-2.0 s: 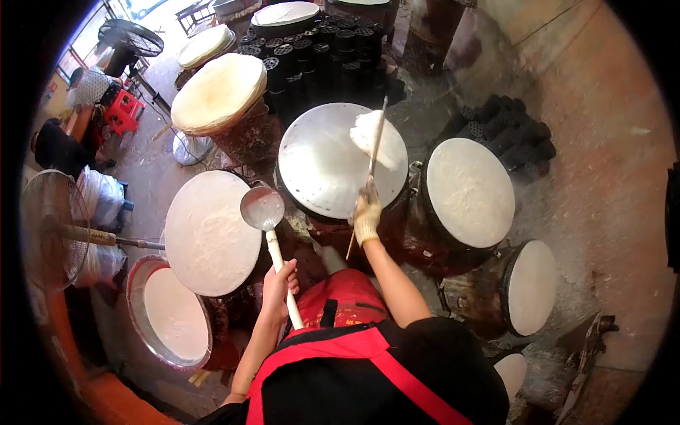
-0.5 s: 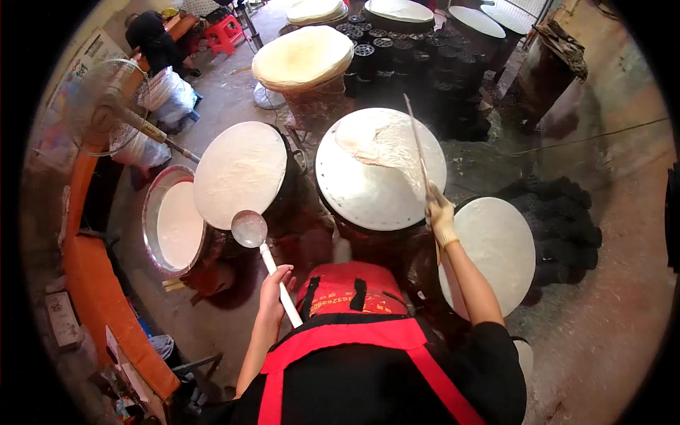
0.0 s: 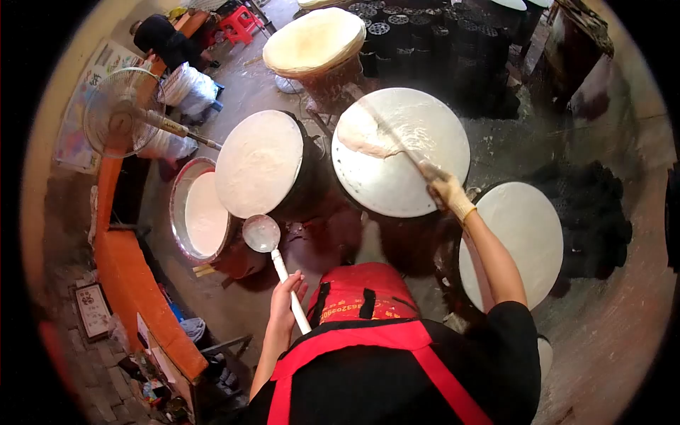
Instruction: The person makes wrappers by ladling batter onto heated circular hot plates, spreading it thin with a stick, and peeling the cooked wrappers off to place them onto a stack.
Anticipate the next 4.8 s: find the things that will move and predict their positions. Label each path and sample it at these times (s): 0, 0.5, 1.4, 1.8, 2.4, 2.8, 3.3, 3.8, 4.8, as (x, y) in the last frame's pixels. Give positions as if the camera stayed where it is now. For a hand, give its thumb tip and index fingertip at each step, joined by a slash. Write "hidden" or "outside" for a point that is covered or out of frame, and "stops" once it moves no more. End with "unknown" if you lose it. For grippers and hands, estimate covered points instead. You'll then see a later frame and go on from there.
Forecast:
metal ladle with white handle: (276, 258) (270, 229) (214, 250) (229, 252) (269, 255) (288, 261) (293, 255) (306, 239) (306, 229)
long flat wooden spreading stick: (404, 149) (380, 205) (324, 199) (327, 195) (367, 218) (402, 195) (418, 230) (407, 216) (382, 224)
left hand: (298, 274)/(297, 275) (280, 247)/(283, 245) (222, 264)/(229, 260) (236, 272)/(244, 267) (279, 275)/(283, 272) (297, 282)/(303, 284) (298, 273)/(298, 274) (311, 250)/(308, 256) (312, 233)/(309, 238)
right hand: (432, 185)/(426, 172) (401, 257)/(402, 242) (313, 209)/(325, 205) (323, 207)/(322, 207) (373, 254)/(378, 239) (403, 211)/(411, 197) (407, 241)/(421, 228) (406, 247)/(411, 234) (384, 266)/(394, 254)

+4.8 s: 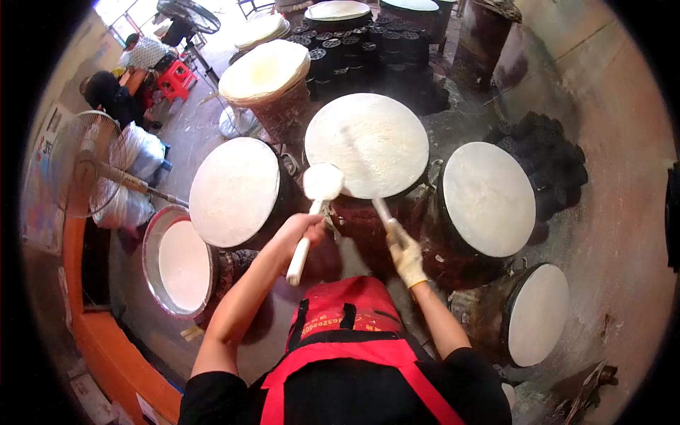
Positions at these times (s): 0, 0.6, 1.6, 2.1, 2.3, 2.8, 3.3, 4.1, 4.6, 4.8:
metal ladle with white handle: (314, 212) (314, 272) outside outside outside outside outside outside outside outside
long flat wooden spreading stick: (377, 199) (413, 314) outside outside outside outside outside outside outside outside
left hand: (322, 215)/(320, 220) (313, 284)/(308, 283) outside outside outside outside outside outside outside outside
right hand: (392, 236)/(395, 224) (388, 334)/(397, 327) outside outside outside outside outside outside outside outside

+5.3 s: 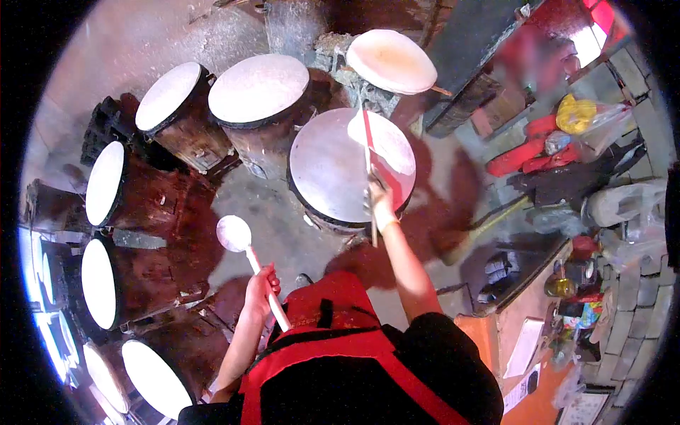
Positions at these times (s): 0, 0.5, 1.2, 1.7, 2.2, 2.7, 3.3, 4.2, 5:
metal ladle with white handle: (253, 260) (255, 280) (301, 301) (323, 309) (298, 302) (241, 303) (210, 345) (267, 312) (295, 292)
long flat wooden spreading stick: (369, 170) (359, 175) (385, 182) (376, 167) (406, 207) (376, 255) (295, 195) (379, 214) (402, 208)
left hand: (270, 264)/(269, 271) (268, 277)/(272, 282) (310, 293)/(314, 286) (332, 303)/(339, 301) (312, 298)/(316, 297) (250, 310)/(257, 304) (220, 347)/(225, 341) (278, 318)/(285, 313) (313, 297)/(314, 303)
right hand: (370, 178)/(370, 173) (362, 190)/(364, 178) (411, 202)/(401, 192) (412, 183)/(402, 176) (420, 233)/(414, 217) (377, 290)/(381, 271) (277, 222)/(285, 210) (379, 230)/(377, 225) (400, 219)/(400, 207)

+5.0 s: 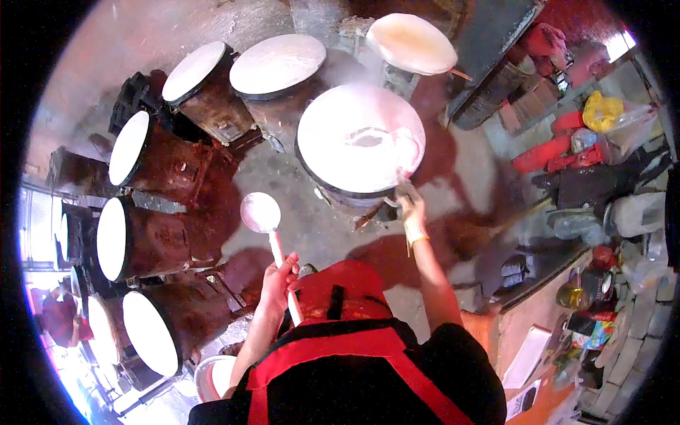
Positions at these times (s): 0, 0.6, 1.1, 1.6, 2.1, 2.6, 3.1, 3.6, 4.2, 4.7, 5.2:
metal ladle with white handle: (276, 248) (271, 236) (285, 210) (309, 183) (260, 233) (228, 358) (220, 399) (219, 398) (180, 373) (164, 367) (164, 365)
long flat wooden spreading stick: (403, 181) (371, 194) (368, 199) (370, 202) (394, 183) (206, 242) (176, 370) (186, 367) (58, 330) (80, 300) (92, 324)
thin round cooked wrapper: (151, 333) (151, 333) (151, 333) (151, 333) (151, 333) (151, 333) (151, 333) (151, 333) (88, 341) (109, 329) (103, 330)
left hand: (293, 256)/(293, 262) (276, 251)/(281, 249) (291, 217)/(289, 222) (318, 174)/(320, 176) (268, 237)/(264, 241) (230, 352)/(232, 356) (218, 395)/(220, 396) (218, 396)/(220, 395) (180, 372)/(180, 371) (165, 368)/(164, 366) (164, 366)/(163, 365)
right hand: (400, 192)/(401, 179) (366, 215)/(372, 201) (378, 242)/(381, 228) (374, 230)/(371, 221) (397, 225)/(396, 212) (248, 248)/(245, 238) (175, 347)/(160, 348) (163, 341)/(162, 346) (60, 338)/(62, 337) (89, 301)/(91, 298) (90, 304)/(88, 304)

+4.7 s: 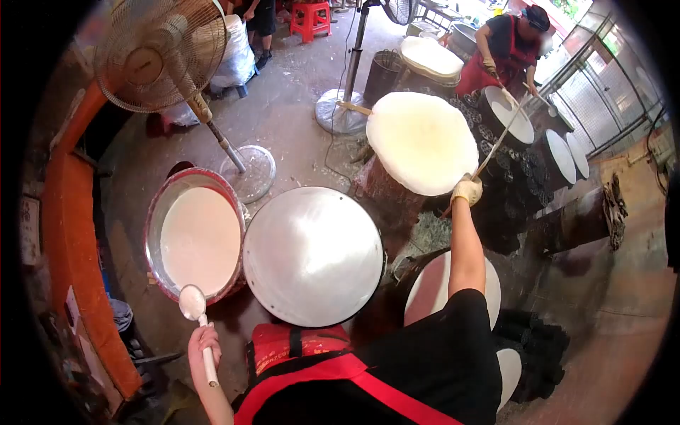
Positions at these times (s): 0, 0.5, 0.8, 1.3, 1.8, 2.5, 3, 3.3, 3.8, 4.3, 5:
metal ladle with white handle: (203, 326) (205, 328) (206, 322) (156, 267) (176, 257) (65, 222) (123, 234) (218, 273) (317, 280) (205, 279) (167, 285)
long flat wooden spreading stick: (489, 156) (445, 139) (409, 164) (263, 249) (193, 260) (145, 237) (194, 261) (259, 295) (346, 327) (321, 333) (319, 317)
left hand: (202, 325)/(203, 328) (203, 328)/(204, 331) (204, 322)/(205, 326) (159, 276)/(155, 263) (174, 254)/(182, 257) (64, 226)/(70, 227) (124, 230)/(126, 239) (211, 282)/(213, 264) (316, 294)/(313, 285) (217, 291)/(207, 295) (178, 301)/(181, 304)
right hand: (469, 174)/(470, 178) (463, 175)/(469, 168) (436, 191)/(438, 185) (286, 307)/(283, 294) (207, 289)/(200, 269) (182, 307)/(164, 290) (211, 327)/(210, 310) (273, 353)/(275, 340) (329, 362)/(339, 353) (313, 342)/(326, 332) (306, 331)/(317, 324)

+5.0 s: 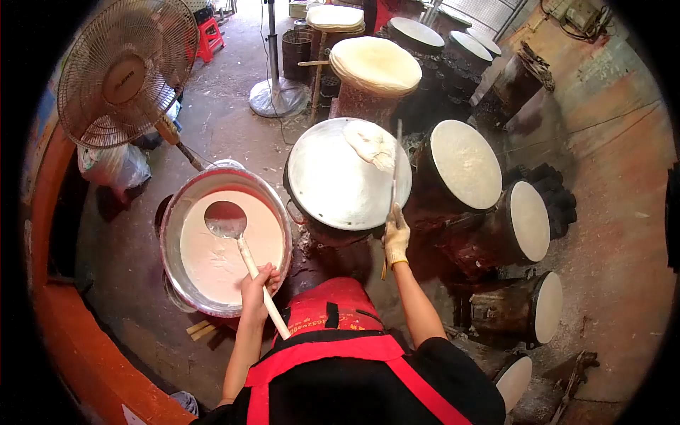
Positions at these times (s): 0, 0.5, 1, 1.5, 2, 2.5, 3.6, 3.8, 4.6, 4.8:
metal ladle with white handle: (246, 256) (265, 270) (284, 285) (304, 307) (297, 293) (251, 305) (260, 323) (285, 315) (328, 289) (323, 283)
long flat wooden spreading stick: (393, 197) (388, 193) (372, 187) (369, 180) (395, 192) (392, 244) (336, 240) (377, 240) (371, 199) (399, 208)
left hand: (268, 264)/(271, 268) (286, 272)/(287, 275) (301, 279)/(305, 282) (321, 299)/(325, 307) (315, 291)/(311, 284) (270, 311)/(270, 303) (279, 334)/(278, 322) (306, 325)/(304, 313) (347, 296)/(348, 296) (339, 290)/(340, 292)
right hand: (391, 215)/(394, 206) (397, 206)/(396, 195) (401, 205)/(393, 197) (413, 189)/(399, 184) (423, 214)/(416, 207) (390, 275)/(378, 265) (341, 261)/(341, 249) (381, 248)/(369, 248) (397, 215)/(391, 206) (398, 225)/(399, 214)

